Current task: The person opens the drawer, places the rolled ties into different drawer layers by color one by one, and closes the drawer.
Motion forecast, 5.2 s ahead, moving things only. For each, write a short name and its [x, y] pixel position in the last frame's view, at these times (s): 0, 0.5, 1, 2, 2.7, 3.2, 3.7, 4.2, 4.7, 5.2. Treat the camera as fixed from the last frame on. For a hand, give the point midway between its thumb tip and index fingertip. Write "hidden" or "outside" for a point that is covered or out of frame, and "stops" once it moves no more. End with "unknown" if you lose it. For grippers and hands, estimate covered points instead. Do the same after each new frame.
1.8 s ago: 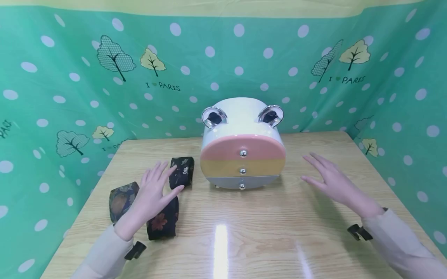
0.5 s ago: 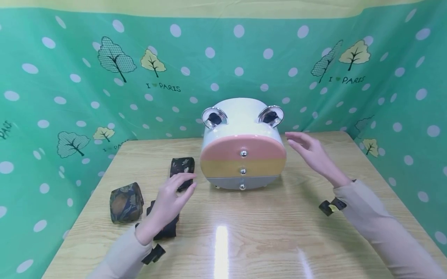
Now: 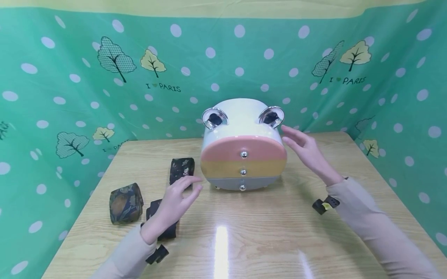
pink drawer: [244, 149] [244, 149] [244, 149] [244, 149] [244, 149] [243, 148] [244, 150] [246, 154] [246, 159] [246, 163]
left hand: [199, 185] [205, 187] [215, 182] [239, 166] [243, 155] [244, 153] [245, 154] [246, 160] [247, 167] [247, 174]

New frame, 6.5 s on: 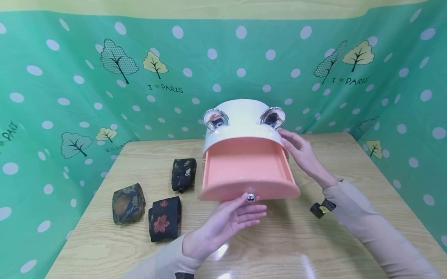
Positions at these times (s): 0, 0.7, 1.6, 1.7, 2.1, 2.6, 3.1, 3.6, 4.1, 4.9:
left hand: [252, 198] [251, 203] [252, 207] [251, 208] [245, 218] [215, 219] [191, 210] [177, 203] [169, 204] [165, 208]

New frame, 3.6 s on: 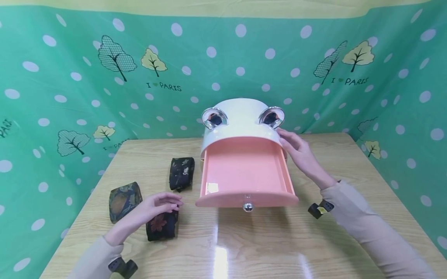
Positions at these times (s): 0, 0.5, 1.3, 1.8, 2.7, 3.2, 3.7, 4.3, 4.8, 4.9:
rolled dark tie with red flowers: [162, 221] [162, 221] [162, 221] [162, 220] [162, 221] [162, 220] [159, 211] [154, 194] [159, 178] [160, 175]
left hand: [175, 203] [167, 204] [163, 207] [164, 209] [162, 211] [162, 209] [159, 199] [151, 180] [154, 163] [155, 159]

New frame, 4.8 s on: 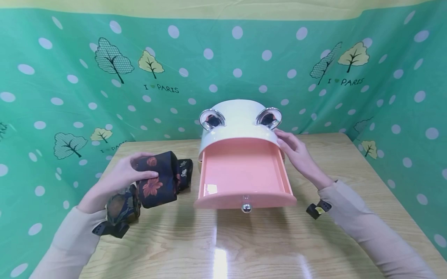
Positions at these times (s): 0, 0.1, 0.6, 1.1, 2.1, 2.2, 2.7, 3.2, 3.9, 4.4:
rolled dark tie with red flowers: [156, 180] [158, 177] [168, 162] [190, 154] [229, 158] [232, 159] [238, 165] stops
left hand: [152, 164] [153, 161] [162, 145] [187, 140] [227, 142] [230, 144] [237, 151] [237, 156] stops

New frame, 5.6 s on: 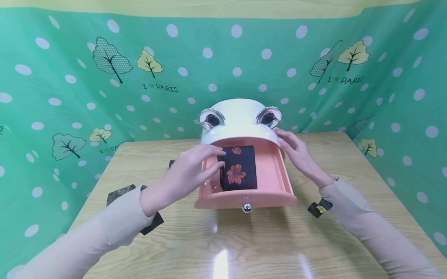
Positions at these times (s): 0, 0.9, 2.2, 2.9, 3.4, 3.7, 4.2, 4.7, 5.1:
pink drawer: [247, 193] [247, 193] [246, 192] [247, 184] [246, 174] [245, 169] [244, 163] [243, 157] [242, 153]
left hand: [221, 160] [221, 217] [244, 216] [247, 203] [246, 191] [245, 186] [244, 177] [243, 169] [242, 163]

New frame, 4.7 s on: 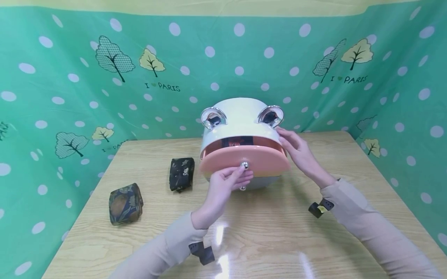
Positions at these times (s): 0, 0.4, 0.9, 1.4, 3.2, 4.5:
yellow drawer: [263, 174] [263, 174] [263, 174] [263, 174] [263, 174] [243, 169]
left hand: [245, 168] [244, 163] [244, 159] [243, 157] [234, 177] [242, 172]

